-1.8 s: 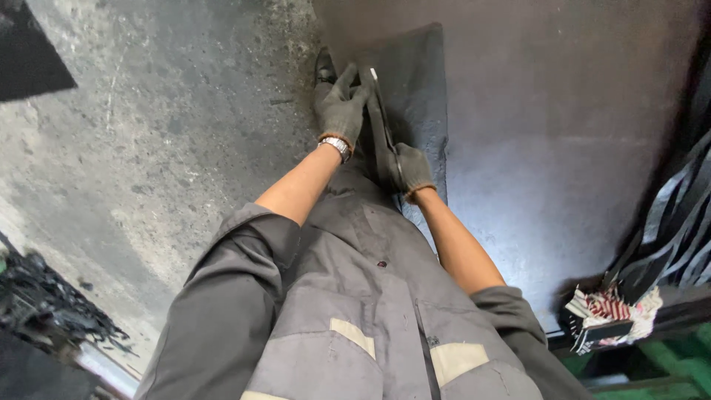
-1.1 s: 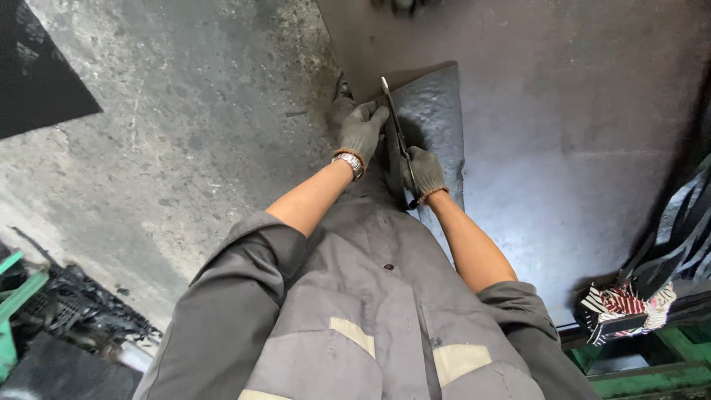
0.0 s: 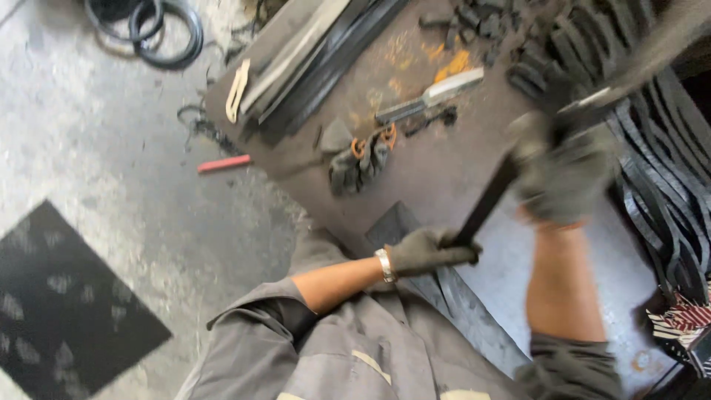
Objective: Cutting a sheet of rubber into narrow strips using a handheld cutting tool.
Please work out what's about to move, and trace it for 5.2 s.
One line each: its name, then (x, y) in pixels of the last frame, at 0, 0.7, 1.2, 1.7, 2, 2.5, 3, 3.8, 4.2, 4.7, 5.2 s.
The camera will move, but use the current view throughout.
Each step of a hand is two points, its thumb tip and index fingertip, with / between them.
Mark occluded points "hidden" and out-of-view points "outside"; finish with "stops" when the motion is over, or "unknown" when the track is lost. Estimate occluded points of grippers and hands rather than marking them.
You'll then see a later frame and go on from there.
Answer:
large metal scissors: (583, 104) (525, 38) (507, 18) (420, 228) (431, 278) (423, 377) outside outside outside outside outside
long dark rubber sheet: (467, 311) (467, 311) (467, 311) (467, 311) (467, 311) (467, 311) (467, 311) (467, 311) (467, 311) (467, 311) (511, 291)
narrow rubber strip: (505, 176) (508, 38) (421, 5) (416, 7) (407, 11) (407, 11) hidden hidden hidden hidden hidden
left hand: (463, 250)/(470, 246) (343, 182)/(346, 181) (330, 135)/(331, 137) (318, 126)/(315, 125) (290, 136)/(290, 133) (394, 237)/(399, 227) (456, 345)/(450, 347) (477, 352)/(472, 359) (480, 339)/(476, 344) (494, 347)/(487, 347) (506, 352)/(496, 348)

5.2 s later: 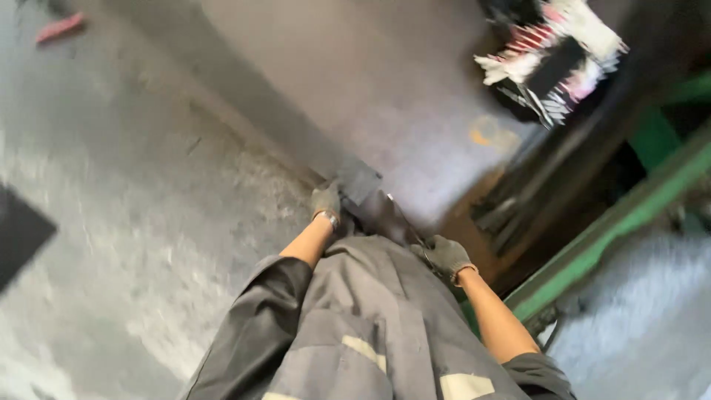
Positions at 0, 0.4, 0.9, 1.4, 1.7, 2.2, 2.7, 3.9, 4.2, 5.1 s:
large metal scissors: (413, 230) (432, 178) (408, 118) (373, 95) (365, 91) (372, 91) (381, 95) (369, 90) (371, 90) (360, 85)
long dark rubber sheet: (239, 89) (213, 17) (142, 4) (131, 7) (132, 6) outside outside outside stops
left hand: (337, 177)/(333, 178) (353, 138)/(354, 142) (338, 103)/(344, 107) (336, 99)/(344, 102) (334, 96)/(342, 102) (322, 86)/(309, 98) (322, 89)/(310, 99) (313, 85)/(304, 96) (311, 82)/(299, 92) (313, 77)/(309, 88)
right hand: (415, 246)/(431, 243) (433, 195)/(460, 196) (404, 130)/(441, 129) (372, 107)/(412, 104) (362, 104)/(403, 101) (372, 105)/(404, 100) (389, 104)/(412, 98) (373, 104)/(398, 96) (376, 102)/(399, 96) (385, 97)/(390, 88)

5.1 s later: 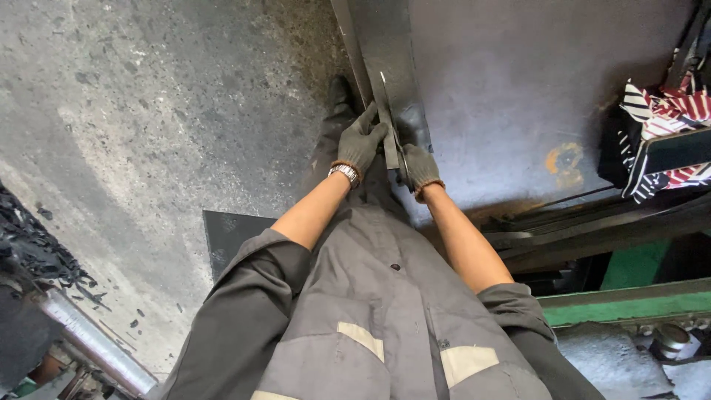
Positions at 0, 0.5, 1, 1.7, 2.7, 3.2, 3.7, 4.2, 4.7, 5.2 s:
large metal scissors: (396, 131) (393, 134) (396, 136) (399, 136) (401, 147) (399, 140) (397, 126) (394, 131) (394, 131) (396, 112)
narrow rubber strip: (389, 144) (388, 146) (390, 150) (394, 164) (393, 170) (390, 144) (390, 124) (385, 122) (384, 119) (390, 125)
left hand: (386, 127)/(374, 106) (381, 97)/(366, 77) (384, 100)/(369, 80) (392, 134)/(380, 111) (390, 107)/(375, 82) (388, 112)/(375, 89) (391, 107)/(377, 88) (381, 86)/(368, 64) (382, 85)/(370, 67) (390, 105)/(382, 82)
right hand: (395, 165)/(404, 161) (393, 157)/(399, 160) (394, 156)/(402, 161) (396, 157)/(403, 159) (403, 164)/(407, 168) (391, 155)/(400, 162) (392, 149)/(401, 153) (394, 151)/(399, 154) (392, 153)/(397, 153) (382, 141)/(392, 141)

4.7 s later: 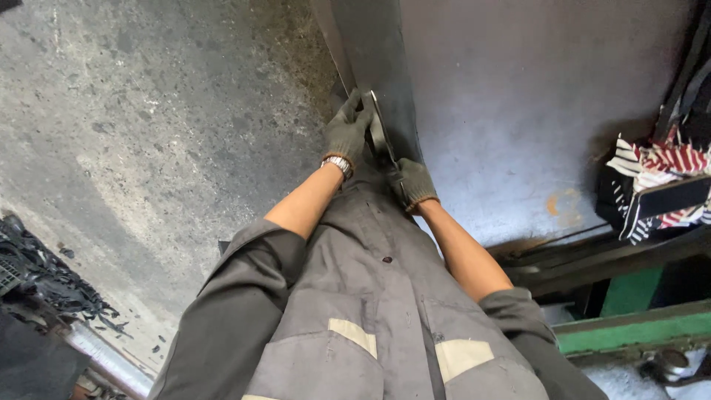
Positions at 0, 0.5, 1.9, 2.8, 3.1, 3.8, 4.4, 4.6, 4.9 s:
large metal scissors: (389, 149) (389, 132) (390, 129) (391, 135) (390, 135) (396, 113) (394, 122) stops
left hand: (372, 108)/(359, 93) (380, 125)/(371, 105) (380, 122)/(369, 97) (378, 96)/(363, 73) (379, 95)/(365, 71) (389, 113)/(376, 89) (378, 73)/(361, 50) stops
right hand: (390, 170)/(395, 170) (379, 160)/(389, 159) (389, 155)/(399, 155) (384, 164)/(395, 159) (385, 161)/(397, 160) (391, 139)/(401, 141) (385, 140)/(400, 151) stops

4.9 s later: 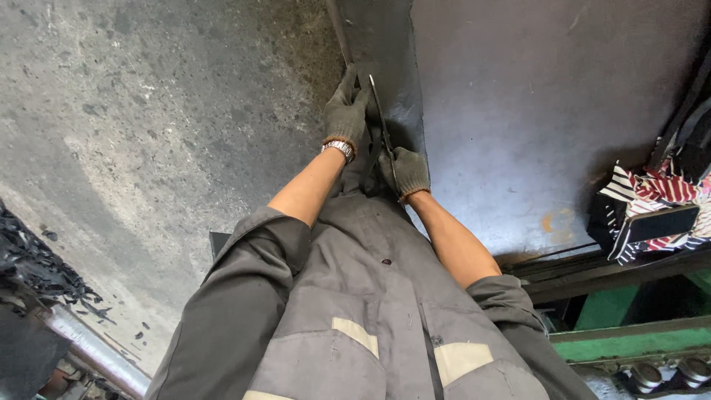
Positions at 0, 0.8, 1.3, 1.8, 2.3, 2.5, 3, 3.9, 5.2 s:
large metal scissors: (386, 133) (386, 126) (383, 130) (383, 130) (392, 125) (392, 108) (391, 135) (393, 158) (389, 118)
narrow rubber strip: (374, 150) (373, 159) (369, 157) (369, 159) (375, 158) (376, 157) (383, 158) (380, 170) (383, 164)
left hand: (369, 88)/(353, 67) (377, 119)/(362, 97) (366, 92)/(350, 71) (368, 94)/(352, 72) (377, 99)/(362, 79) (384, 109)/(368, 86) (380, 107)/(360, 88) (377, 125)/(361, 102) (384, 128)/(367, 103)
right hand: (379, 152)/(392, 161) (378, 148)/(389, 154) (374, 148)/(389, 157) (373, 145)/(390, 159) (381, 139)/(396, 156) (384, 134)/(393, 143) (386, 157)/(398, 160) (390, 175)/(404, 181) (384, 142)/(399, 148)

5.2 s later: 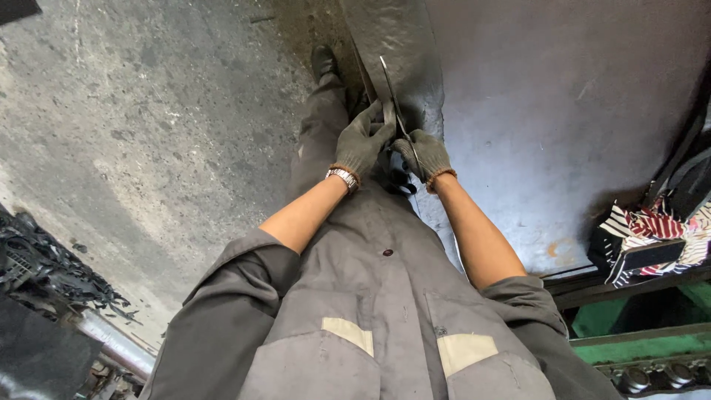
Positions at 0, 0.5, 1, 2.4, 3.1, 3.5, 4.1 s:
large metal scissors: (399, 117) (400, 118) (397, 120) (390, 105) (388, 93) (385, 88) (435, 104)
left hand: (393, 125)/(377, 102) (380, 81)/(362, 60) (375, 76)/(359, 59) (369, 59)/(346, 34) (372, 69)/(354, 48) (372, 71)/(358, 55) (399, 130)/(396, 101)
right hand: (393, 141)/(409, 147) (392, 139)/(407, 148) (393, 140)/(406, 147) (386, 126)/(402, 133) (381, 111)/(398, 120) (379, 109)/(393, 117) (415, 132)/(426, 139)

